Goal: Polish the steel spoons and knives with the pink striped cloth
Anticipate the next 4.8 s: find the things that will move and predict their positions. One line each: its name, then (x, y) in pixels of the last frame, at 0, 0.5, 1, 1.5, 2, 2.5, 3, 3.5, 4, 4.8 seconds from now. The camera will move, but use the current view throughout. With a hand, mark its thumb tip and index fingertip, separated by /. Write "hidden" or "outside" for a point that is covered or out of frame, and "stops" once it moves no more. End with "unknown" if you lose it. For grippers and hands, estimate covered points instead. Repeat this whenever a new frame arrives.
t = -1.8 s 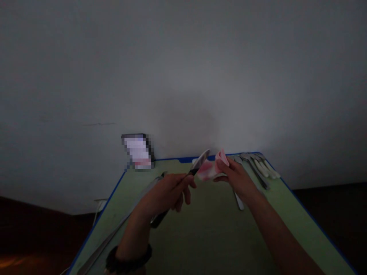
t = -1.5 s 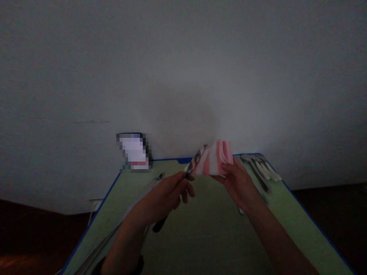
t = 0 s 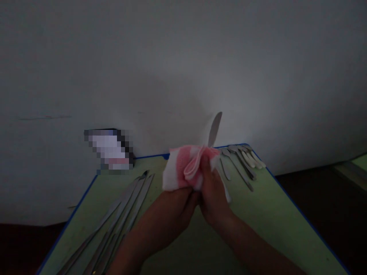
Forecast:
pink and white striped cloth: (188, 167) (197, 151) (199, 155) (253, 141) (242, 135) (245, 134) (239, 140) (186, 164) (195, 163) (224, 145)
steel table knife: (208, 150) (188, 173) (199, 179) (221, 181) (198, 169) (208, 172) (216, 174) (207, 151) (207, 154) (209, 182)
left hand: (202, 195)/(198, 208) (188, 187)/(185, 208) (202, 189)/(202, 206) (202, 220)/(198, 232) (171, 198)/(176, 210) unknown
right hand: (203, 161)/(193, 166) (230, 143)/(203, 143) (209, 151)/(202, 156) (246, 139)/(250, 134) (248, 135)/(246, 128) (252, 136)/(253, 125) (234, 141)/(230, 138) (195, 163)/(185, 171) (198, 165)/(186, 170) (227, 144)/(224, 144)

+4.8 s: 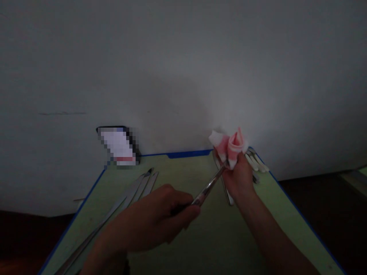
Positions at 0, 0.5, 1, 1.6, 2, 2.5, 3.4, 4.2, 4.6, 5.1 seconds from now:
pink and white striped cloth: (230, 147) (224, 150) (217, 154) (244, 148) (202, 165) (233, 149) hidden (223, 152) (190, 171) (196, 204)
steel table knife: (214, 182) (215, 174) (208, 172) (211, 173) (217, 157) (217, 183) (212, 180) (211, 184) (210, 155) (172, 157)
left hand: (199, 213)/(183, 237) (201, 178)/(205, 198) (200, 184)/(199, 187) (195, 192)/(192, 195) (193, 196)/(198, 195) (204, 210)/(199, 222) (192, 210)/(181, 231) (193, 225)/(205, 215) (190, 196)/(192, 209) (134, 154)/(139, 141)

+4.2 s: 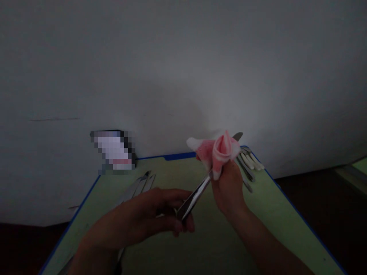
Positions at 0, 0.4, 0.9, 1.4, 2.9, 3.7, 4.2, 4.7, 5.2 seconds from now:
pink and white striped cloth: (217, 152) (185, 172) (197, 203) (198, 202) (222, 185) (210, 179) (202, 200) (188, 208) (188, 208)
steel table knife: (205, 183) (204, 155) (168, 158) (180, 180) (166, 178) (170, 161) (140, 164) (182, 174) (215, 182)
left hand: (188, 224)/(200, 214) (186, 197)/(188, 209) (128, 157)/(134, 145) (176, 175)/(180, 174) (140, 180)/(140, 181) (140, 155)/(142, 152) (114, 154)/(113, 152) (169, 157)/(170, 157) (210, 189)/(200, 170)
right hand: (210, 159)/(208, 157) (196, 170)/(188, 190) (190, 194)/(196, 206) (197, 197)/(198, 203) (216, 187)/(224, 193) (203, 179)/(205, 186) (196, 198)/(203, 201) (196, 191)/(187, 182) (215, 179)/(218, 185)

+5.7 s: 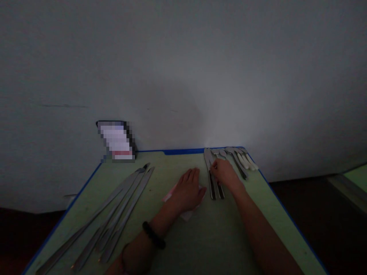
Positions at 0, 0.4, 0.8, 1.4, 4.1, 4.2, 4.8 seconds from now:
pink and white striped cloth: (181, 203) (181, 203) (181, 203) (181, 203) (184, 186) (183, 185) (180, 186)
left hand: (206, 188)/(200, 171) (208, 169)/(206, 157) (212, 171)/(209, 158) (212, 171)/(210, 159) unknown
right hand: (214, 167)/(214, 169) (220, 188)/(218, 183) (224, 193)/(216, 181) (219, 191)/(215, 184) (181, 187)/(184, 177) stops

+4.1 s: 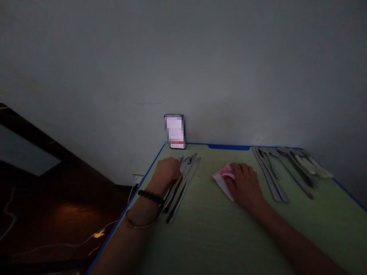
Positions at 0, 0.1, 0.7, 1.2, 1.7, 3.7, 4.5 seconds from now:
pink and white striped cloth: (225, 180) (225, 179) (224, 179) (225, 180) (240, 189) (220, 173) (228, 167)
steel table knife: (185, 188) (185, 188) (185, 188) (172, 188) (202, 172) (234, 167) (237, 168)
right hand: (228, 176)/(230, 167) (228, 176)/(230, 168) (227, 175)/(230, 167) (228, 175)/(230, 168) (250, 174)/(244, 170) (227, 168)/(223, 170) (240, 160)/(232, 162)

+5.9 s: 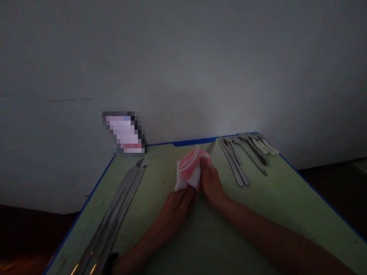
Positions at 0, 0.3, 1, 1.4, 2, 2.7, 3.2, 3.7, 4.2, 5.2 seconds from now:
pink and white striped cloth: (191, 168) (210, 144) (203, 153) (189, 167) (192, 166) (182, 179) (211, 147) (206, 150) (204, 152) (214, 143)
steel table knife: (201, 168) (205, 177) (201, 178) (201, 175) (201, 170) (199, 160) (211, 178) (204, 176) (204, 179) (210, 179)
right hand: (204, 158)/(196, 173) (224, 137)/(213, 139) (218, 143)/(209, 154) (206, 153)/(200, 167) (206, 154)/(201, 168) (194, 170)/(185, 172) (225, 140)/(215, 148) (219, 143)/(209, 150) (219, 143)/(209, 151) (231, 134)/(219, 144)

